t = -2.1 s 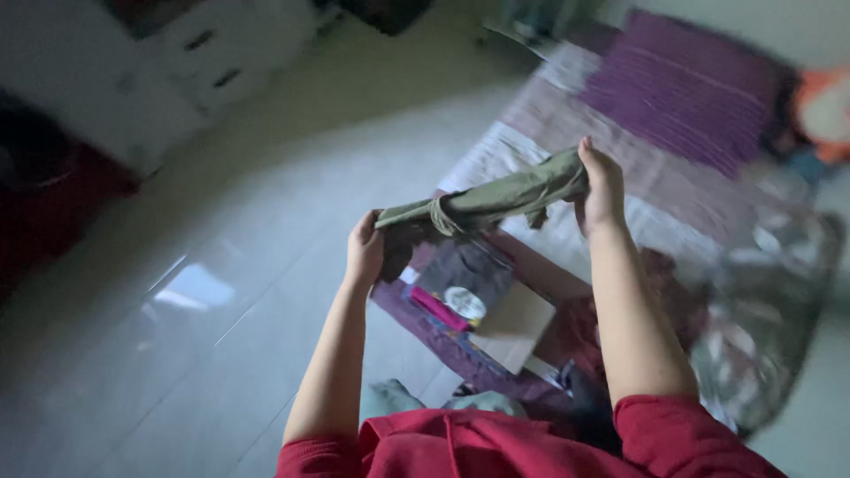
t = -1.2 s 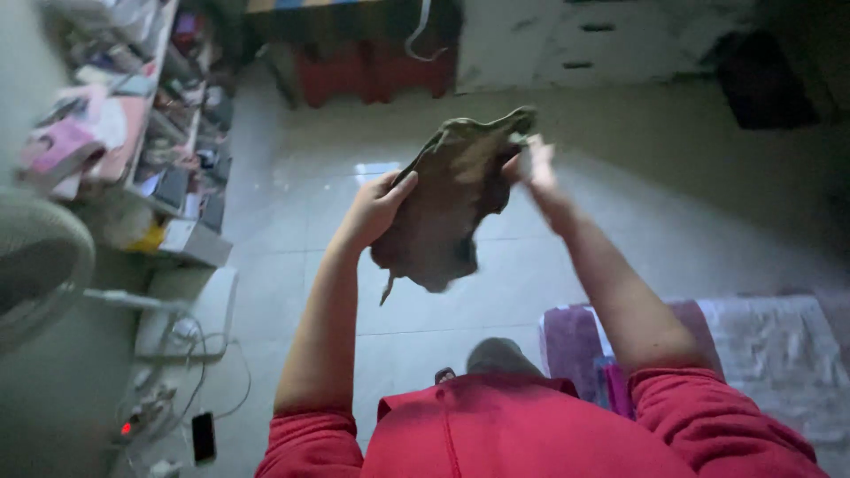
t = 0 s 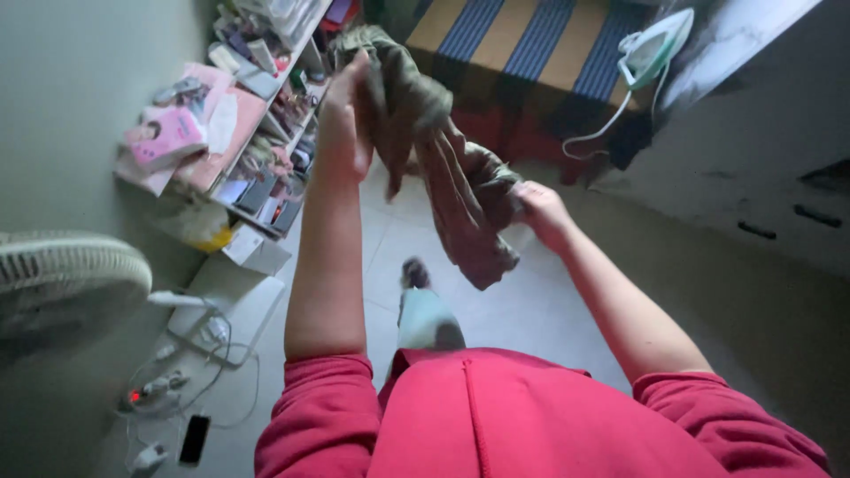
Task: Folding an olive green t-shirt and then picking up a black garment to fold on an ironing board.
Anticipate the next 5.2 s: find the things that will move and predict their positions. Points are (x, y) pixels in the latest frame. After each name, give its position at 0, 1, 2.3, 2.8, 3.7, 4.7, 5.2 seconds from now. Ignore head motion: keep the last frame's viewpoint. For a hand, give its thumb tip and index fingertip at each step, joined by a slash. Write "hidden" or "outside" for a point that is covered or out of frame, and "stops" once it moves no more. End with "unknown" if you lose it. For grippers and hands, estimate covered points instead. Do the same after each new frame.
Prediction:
olive green t-shirt: (438, 159) outside outside outside outside outside outside
left hand: (360, 57)/(391, 63) outside outside outside outside outside outside
right hand: (520, 191)/(510, 192) outside outside outside outside outside outside

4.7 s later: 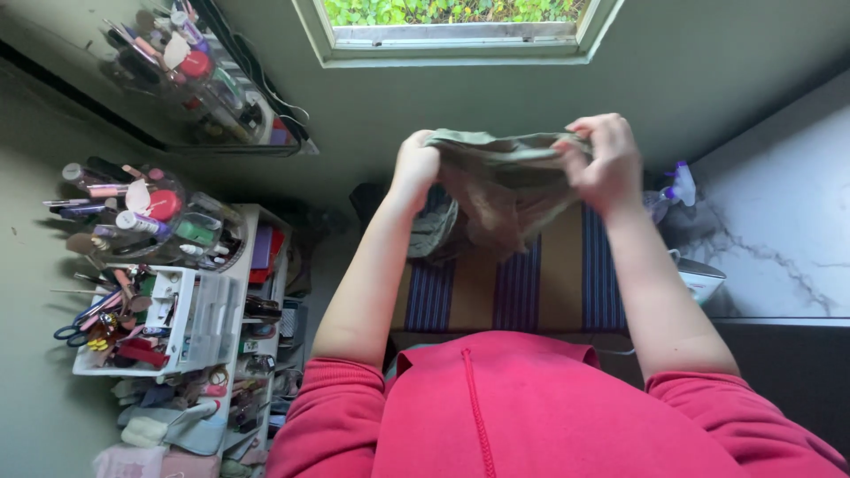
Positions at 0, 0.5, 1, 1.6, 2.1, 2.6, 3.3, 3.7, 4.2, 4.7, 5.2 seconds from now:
olive green t-shirt: (494, 189) (483, 220) (464, 192) (481, 193) (473, 179) (503, 167) (494, 208) (485, 196) (506, 174) (501, 167) (489, 188)
left hand: (434, 160)/(456, 139) (476, 193)/(452, 179) (391, 157)/(409, 139) (397, 159)/(401, 145) (415, 154)/(419, 137) (422, 129)/(434, 122) (443, 159)/(448, 153) (393, 162)/(397, 139) (396, 127)/(398, 122) (376, 136)/(390, 132) (403, 164)/(406, 153)
right hand: (557, 142)/(571, 131) (557, 167)/(538, 171) (515, 171)/(547, 158) (586, 170)/(548, 136) (535, 185)/(549, 139) (600, 166)/(587, 155) (554, 184)/(541, 177) (568, 174)/(571, 172) (635, 167)/(619, 149) (590, 183)/(597, 142) (608, 188)/(595, 181)

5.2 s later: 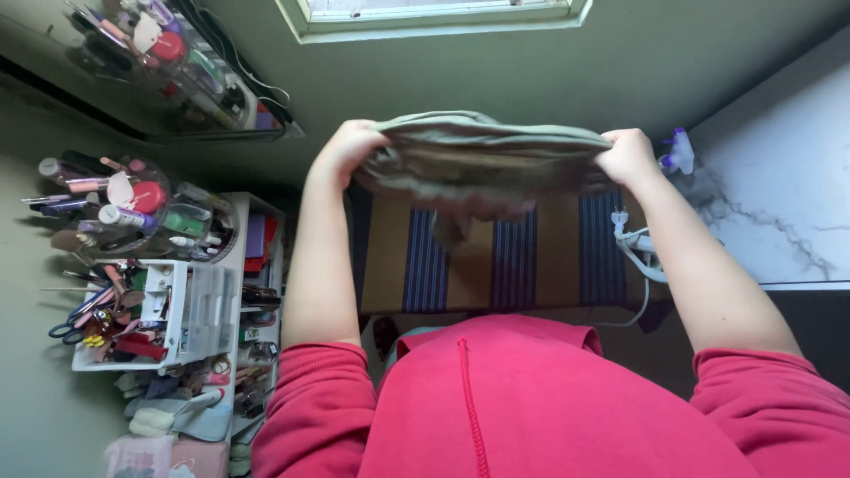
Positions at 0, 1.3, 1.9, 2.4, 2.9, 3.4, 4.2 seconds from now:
olive green t-shirt: (481, 165) (497, 197) (493, 192) (490, 187) (496, 205) (478, 180) (473, 194)
left hand: (390, 144)/(392, 132) (439, 150)/(439, 135) (466, 181)/(501, 143) (442, 153)/(444, 106) (484, 181)/(493, 158) (499, 168)/(481, 126) (470, 173)/(458, 155)
right hand: (605, 159)/(591, 153) (532, 159)/(520, 146) (501, 182)/(515, 150) (517, 149)/(510, 120) (527, 154)/(512, 127) (514, 148)/(519, 131) (524, 125)/(519, 133)

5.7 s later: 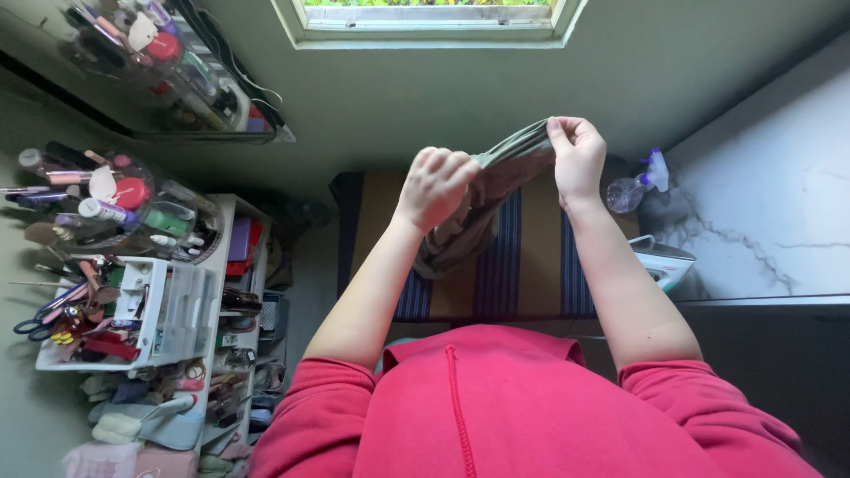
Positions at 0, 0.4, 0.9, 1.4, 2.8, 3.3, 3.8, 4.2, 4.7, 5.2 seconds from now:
olive green t-shirt: (478, 202) (482, 213) (464, 209) (468, 179) (476, 194) (483, 202) (478, 183) (470, 159) (501, 192) (492, 143)
left hand: (468, 166)/(479, 165) (494, 170)/(489, 136) (489, 140)/(484, 149) (430, 106)/(439, 108) (501, 155)/(470, 118) (500, 172)/(493, 107) (487, 106)/(491, 69) (416, 69)/(385, 16) (487, 215)/(484, 202) (373, 125)/(378, 123)
right hand: (553, 122)/(550, 124) (511, 141)/(510, 140) (480, 158)/(495, 152) (526, 133)/(521, 134) (530, 156)/(540, 149) (531, 172)/(531, 165) (518, 159)/(538, 104) (501, 175)/(498, 163) (517, 118)/(519, 104) (611, 107)/(606, 107)

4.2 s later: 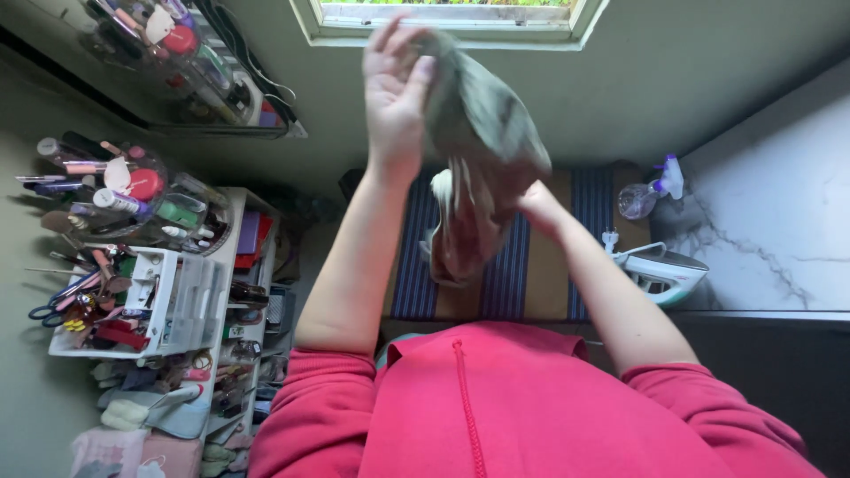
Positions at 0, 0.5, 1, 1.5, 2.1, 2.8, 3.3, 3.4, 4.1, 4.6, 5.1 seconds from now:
olive green t-shirt: (481, 159) (511, 193) (503, 144) (472, 242) (466, 231) (469, 232) (468, 219) (468, 218) (470, 209) (469, 213) (466, 204)
left hand: (430, 67)/(401, 14) (496, 216)/(493, 202) (384, 123)/(389, 121) (408, 186)/(390, 183) (436, 250)/(438, 245) (467, 249)/(461, 251) (459, 218)/(462, 219) (460, 223)/(462, 224) (426, 194)/(430, 198) (454, 220)/(446, 206) (456, 200)/(457, 200)
right hand: (511, 177)/(508, 164) (529, 119)/(531, 104) (625, 110)/(621, 110) (549, 185)/(564, 181) (486, 266)/(477, 245) (487, 264)/(500, 276) (481, 247)/(487, 251) (479, 240)/(495, 229) (529, 211)/(532, 217) (487, 240)/(487, 235) (517, 206)/(523, 207)

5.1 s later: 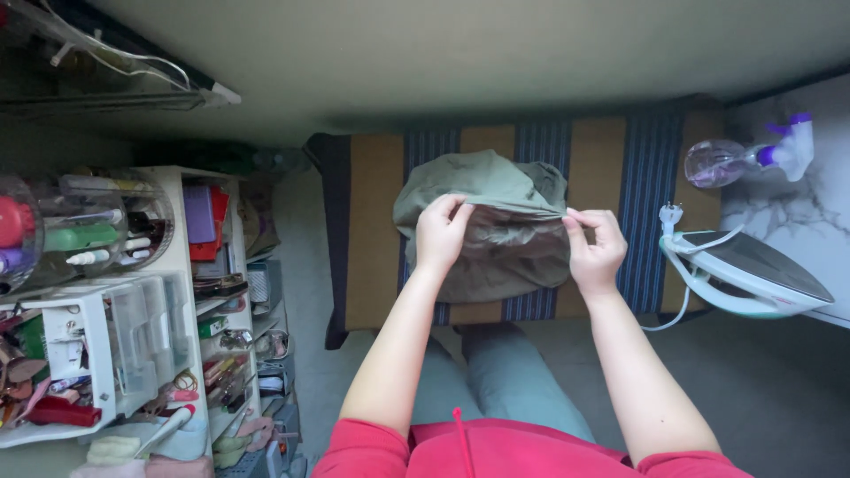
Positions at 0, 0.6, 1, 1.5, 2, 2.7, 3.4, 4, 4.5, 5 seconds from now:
olive green t-shirt: (491, 223) (499, 230) (497, 229) (489, 228) (502, 229) (494, 227) (495, 227) (498, 227) (511, 210) (552, 230)
left hand: (473, 206)/(474, 203) (508, 210)/(512, 212) (499, 211)/(500, 206) (528, 239)/(523, 218) (439, 193)/(440, 191) (478, 208)/(470, 188) (500, 232)/(499, 230) (436, 265)/(423, 252) (491, 216)/(495, 187) (434, 163)/(428, 166)
right hand: (563, 215)/(571, 216) (506, 239)/(528, 212) (519, 240)/(520, 238) (545, 229)/(547, 236) (580, 226)/(583, 235) (546, 233)/(545, 230) (528, 254)/(523, 252) (605, 222)/(621, 208) (532, 250)/(534, 236) (579, 223)/(684, 134)

